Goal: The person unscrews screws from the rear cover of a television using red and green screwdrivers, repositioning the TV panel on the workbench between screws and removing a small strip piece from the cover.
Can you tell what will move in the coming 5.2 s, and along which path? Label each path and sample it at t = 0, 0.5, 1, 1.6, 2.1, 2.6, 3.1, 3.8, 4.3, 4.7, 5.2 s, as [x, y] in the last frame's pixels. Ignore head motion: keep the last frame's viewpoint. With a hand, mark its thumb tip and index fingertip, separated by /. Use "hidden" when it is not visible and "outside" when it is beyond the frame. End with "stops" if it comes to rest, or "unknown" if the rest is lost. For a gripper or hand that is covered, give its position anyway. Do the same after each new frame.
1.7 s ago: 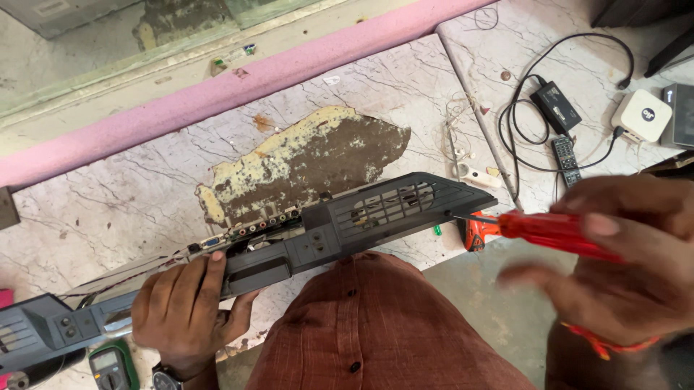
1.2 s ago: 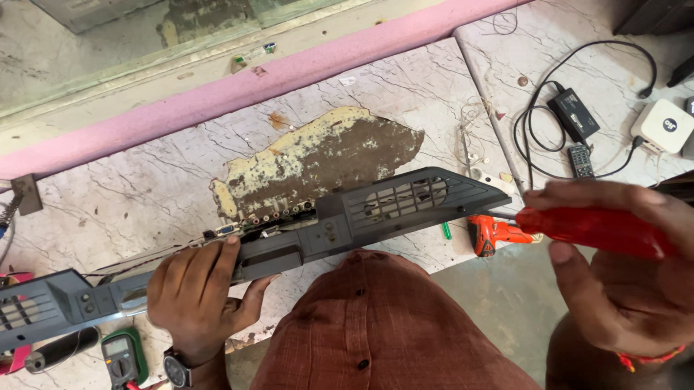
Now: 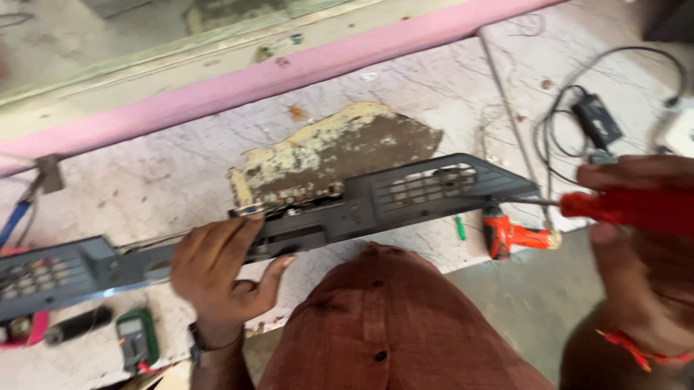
television with dark grey rear cover: [271, 238] [265, 236] [258, 241] [261, 241] [261, 240] [261, 240] [261, 238] [262, 236] [261, 229] [261, 225] [262, 223]
large red-handled screwdriver: [602, 206] [597, 206] [592, 206] [603, 215] [604, 204] [598, 216] [618, 218] [607, 210] [609, 183] [596, 188] [604, 178]
left hand: [294, 250]/[258, 220] [314, 256]/[249, 207] [307, 255]/[246, 207] [306, 258]/[243, 202] [305, 258]/[244, 202] [304, 257]/[243, 202] [304, 259]/[254, 211] [299, 252]/[254, 211] [298, 246]/[253, 205] [298, 241]/[255, 201] [300, 239]/[256, 198]

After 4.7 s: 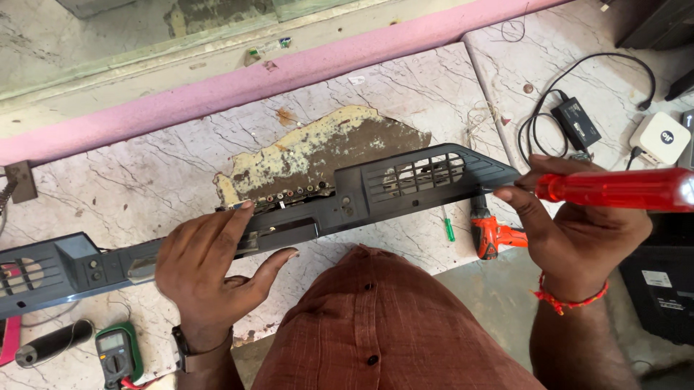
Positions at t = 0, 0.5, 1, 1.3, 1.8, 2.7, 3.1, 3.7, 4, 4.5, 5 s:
television with dark grey rear cover: [254, 232] [255, 230] [252, 228] [252, 229] [261, 231] [230, 241] [239, 239] [241, 241] [240, 239] [240, 235] [241, 233]
large red-handled screwdriver: [586, 188] [592, 179] [586, 163] [587, 172] [581, 188] [507, 196] [537, 186] [522, 194] [513, 214] [498, 230] [489, 213]
left hand: [292, 247]/[248, 207] [294, 245]/[248, 204] [292, 244]/[247, 203] [292, 245]/[247, 204] [309, 264]/[269, 217] [293, 245]/[283, 244] [296, 244]/[283, 235] [298, 244]/[282, 236] [298, 241]/[283, 233] stops
right hand: [507, 186]/[546, 167] [500, 180]/[528, 175] [514, 182]/[536, 166] [516, 182]/[540, 168] [508, 202]/[527, 188] [420, 213]/[440, 196] [467, 206]/[618, 143] [454, 205]/[614, 180] [448, 209]/[576, 196] [446, 211]/[588, 245] [494, 223]/[537, 203]

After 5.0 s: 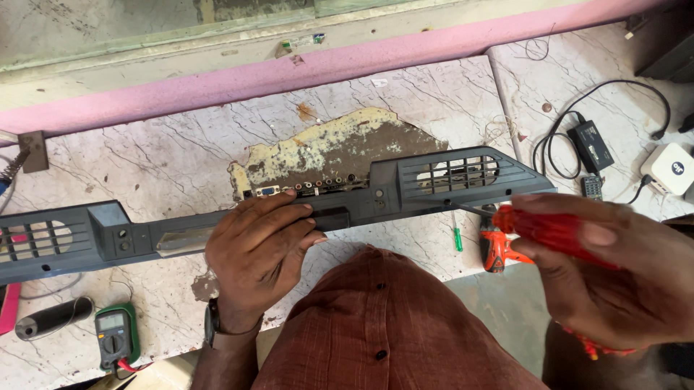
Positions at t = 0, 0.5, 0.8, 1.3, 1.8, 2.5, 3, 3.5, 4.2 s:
large red-handled screwdriver: [531, 225] [548, 212] [544, 210] [532, 218] [539, 198] [542, 194] [540, 199] [549, 188] [539, 204]
right hand: [531, 236]/[591, 220] [518, 226]/[643, 159] [513, 226]/[648, 171] [470, 211]/[488, 179] [471, 201]/[487, 183] [478, 202]/[491, 190] [471, 203]/[491, 185] [477, 208]/[499, 186] [467, 217]/[488, 205]

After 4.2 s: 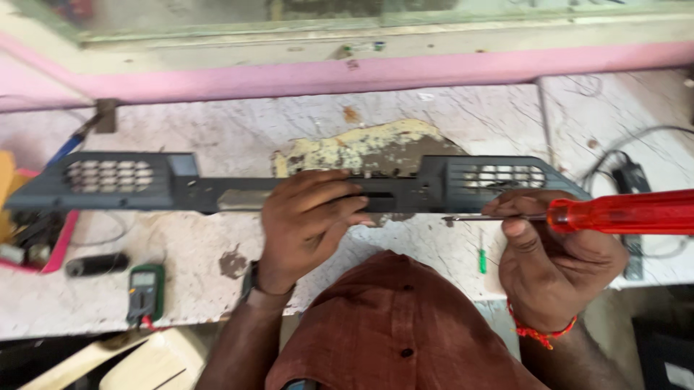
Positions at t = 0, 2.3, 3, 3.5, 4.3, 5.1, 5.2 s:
television with dark grey rear cover: [309, 195] hidden [331, 199] [245, 208] [222, 210] [229, 218] [229, 216]
large red-handled screwdriver: [586, 216] hidden [476, 223] [285, 202] [143, 180] [39, 210] [38, 219]
left hand: [366, 215]/[362, 206] outside [195, 213]/[134, 149] [171, 229]/[122, 159] [124, 207]/[138, 192] [135, 208]/[143, 195] [147, 215]/[150, 206]

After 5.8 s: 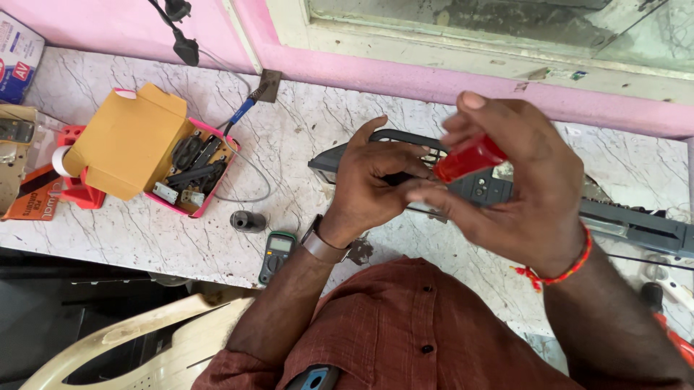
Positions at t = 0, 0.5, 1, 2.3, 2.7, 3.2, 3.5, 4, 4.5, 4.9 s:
television with dark grey rear cover: [575, 211] [569, 212] [565, 208] [566, 207] [569, 208] [531, 210] [520, 207] [516, 206] [532, 210] [550, 214]
large red-handled screwdriver: [464, 161] [486, 147] [487, 152] [517, 144] [533, 127] [461, 115] [429, 125] [415, 134] [383, 155] [384, 138]
left hand: [436, 185]/[426, 181] [435, 182]/[428, 175] [432, 183]/[422, 179] [429, 181]/[431, 162] [420, 181]/[418, 172] [340, 125]/[341, 128] [338, 126]/[340, 129] [342, 126]/[343, 129] [366, 146]/[367, 145] [366, 163]/[373, 155]
right hand: [422, 188]/[467, 105] [427, 179]/[445, 119] [425, 177]/[439, 153] [450, 169]/[455, 157] [452, 158]/[466, 149] [402, 152]/[490, 76] [386, 153]/[490, 89] [382, 166]/[462, 96] [386, 175]/[376, 121] [381, 166]/[370, 93]

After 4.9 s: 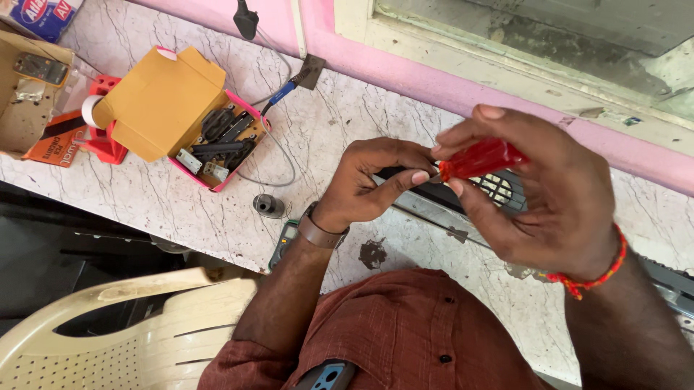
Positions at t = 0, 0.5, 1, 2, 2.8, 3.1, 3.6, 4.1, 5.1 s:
television with dark grey rear cover: [618, 269] [598, 257] [594, 245] [592, 243] [592, 239] [591, 238] [599, 241] [559, 226] [565, 225]
large red-handled screwdriver: [472, 161] [481, 144] [496, 143] [475, 144] [487, 135] [501, 145] [577, 111] [557, 124] [547, 130]
left hand: [421, 176]/[430, 169] [422, 178]/[430, 168] [419, 165]/[425, 158] [415, 141]/[420, 141] [418, 140]/[421, 140] [419, 141]/[422, 142] [428, 161]/[431, 152] [423, 157]/[427, 147] [297, 109]/[288, 83]
right hand: [452, 186]/[479, 115] [424, 190]/[450, 129] [435, 180]/[447, 159] [435, 170]/[439, 159] [437, 173]/[441, 151] [442, 167]/[448, 152] [493, 144]/[504, 125] [518, 141]/[533, 127] [505, 165]/[508, 149]

